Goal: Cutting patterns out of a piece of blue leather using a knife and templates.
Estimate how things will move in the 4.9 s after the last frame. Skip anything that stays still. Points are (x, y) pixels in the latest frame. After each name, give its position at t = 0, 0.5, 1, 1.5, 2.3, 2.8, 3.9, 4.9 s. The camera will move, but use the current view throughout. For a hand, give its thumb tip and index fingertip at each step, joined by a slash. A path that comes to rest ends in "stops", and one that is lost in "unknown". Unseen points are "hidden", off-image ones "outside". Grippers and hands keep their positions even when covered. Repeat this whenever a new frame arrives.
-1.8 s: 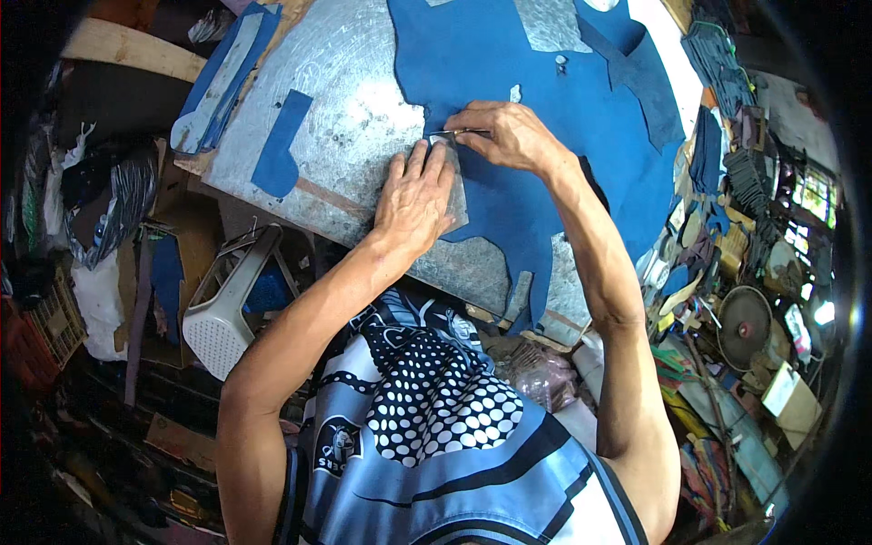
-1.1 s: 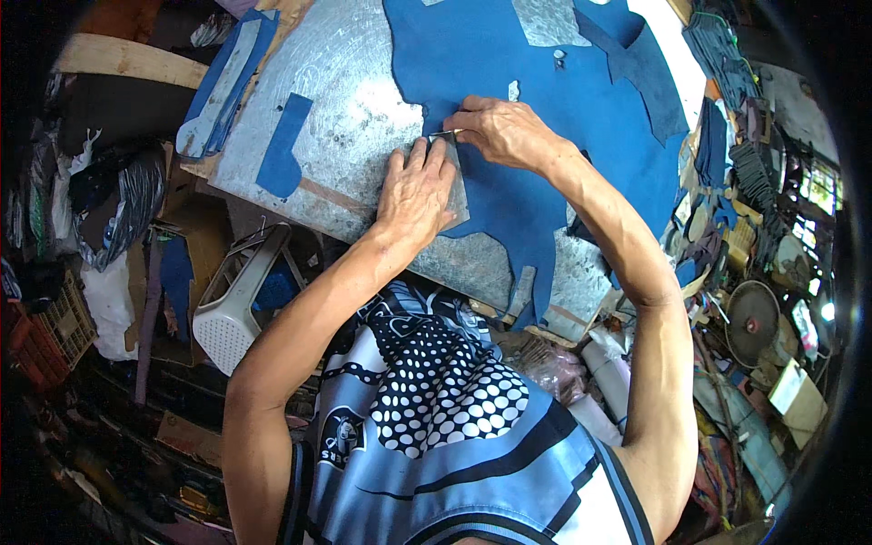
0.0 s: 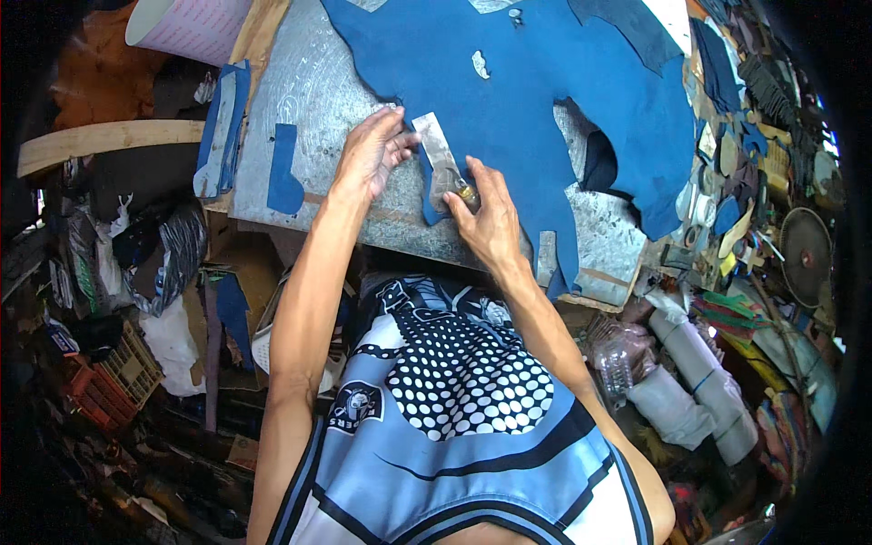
large blue leather hide: (525, 82) (525, 82) (525, 82) (525, 82) (525, 82) (525, 82) (525, 82) (569, 94)
cutting knife: (465, 192) (491, 162) (481, 175) (521, 205) (442, 198) (442, 221) (407, 218) (595, 192)
brownish metal template: (440, 161) (440, 161) (442, 170) (472, 182) (396, 164) (392, 213) (276, 164) (276, 164)
small boot-shaped blue leather piece: hidden hidden (421, 164) (403, 214) (304, 165) (293, 158) stops
left hand: (396, 108)/(399, 109) (415, 144)/(413, 112) (432, 132)/(432, 121) (420, 199)/(428, 163) (305, 194)/(304, 172) (301, 190)/(277, 184) (278, 170)/(267, 153) (418, 150)/(391, 111)
right hand: (452, 196)/(473, 158) (468, 170)/(470, 168) (455, 167)/(457, 166) (498, 183)/(501, 178) (424, 169)/(436, 143) (415, 215)/(419, 215) (395, 220)/(395, 207) (669, 225)/(671, 230)

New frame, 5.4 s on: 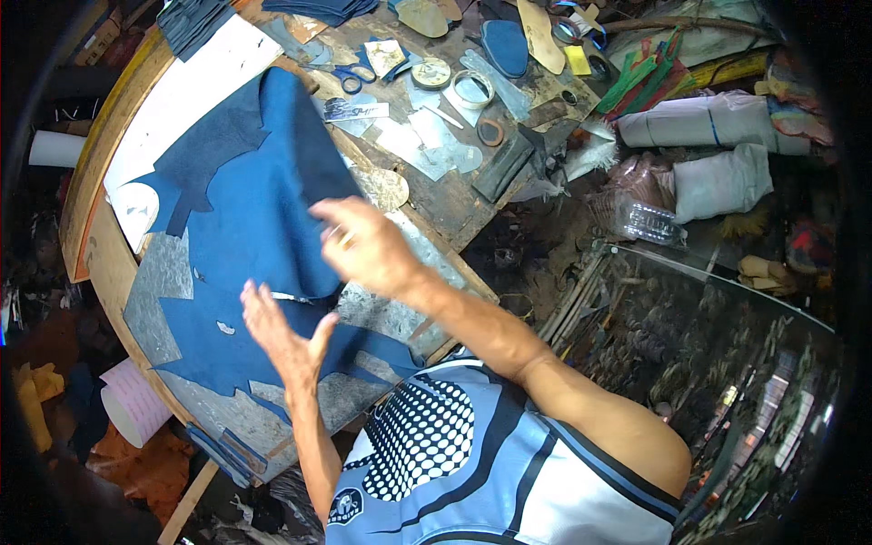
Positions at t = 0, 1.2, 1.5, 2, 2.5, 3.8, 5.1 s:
large blue leather hide: (262, 238) (256, 258) (251, 273) (248, 279) (248, 279) (253, 289) (254, 299)
cutting knife: (337, 236) hidden hidden (520, 164) (423, 279) (410, 299) (381, 312)
short pale gray template: (463, 159) (463, 159) (420, 152) (476, 133) (339, 332) (323, 353) (279, 352)
left hand: (330, 312)/(262, 284) (276, 274)/(282, 265) (300, 273)/(305, 286) (354, 307)/(337, 291) (245, 372)/(229, 371) (236, 358)/(222, 349) (262, 351)/(233, 341)
right hand: (334, 233)/(325, 206) (430, 178)/(444, 160) (450, 141)/(457, 137) (518, 121)/(512, 121) (410, 283)/(409, 276) (380, 295)/(388, 284) (342, 299)/(345, 283)

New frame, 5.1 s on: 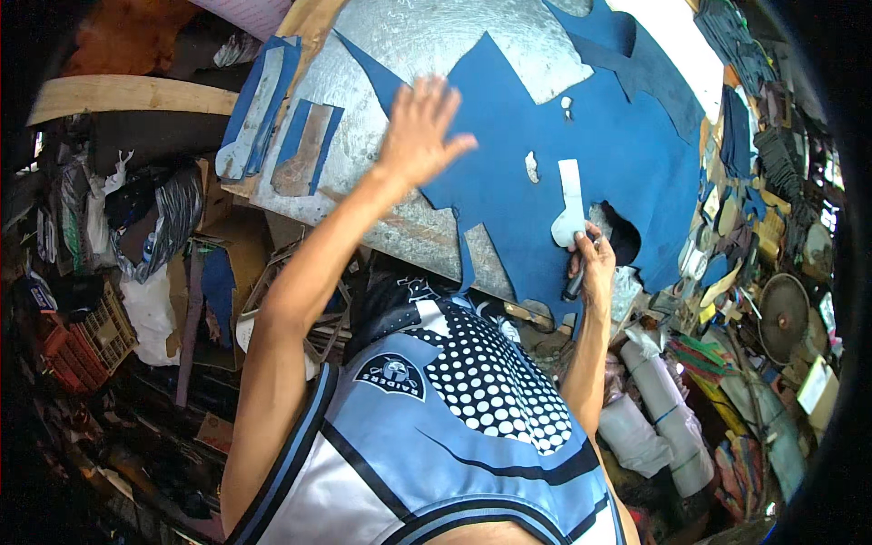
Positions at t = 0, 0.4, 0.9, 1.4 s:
cutting knife: (579, 272) (584, 270) (592, 253) (595, 259)
short pale gray template: (570, 206) (579, 202) (587, 193) (590, 194)
long curved pale template: (253, 116) (253, 116) (299, 94) (277, 98)
left hand: (473, 141)/(452, 89) (450, 234)/(450, 200) (298, 137)/(279, 117) (291, 130)/(287, 113)
right hand: (580, 232)/(578, 223) (591, 222)/(589, 223) (599, 212)/(595, 215) (612, 220)/(610, 214)

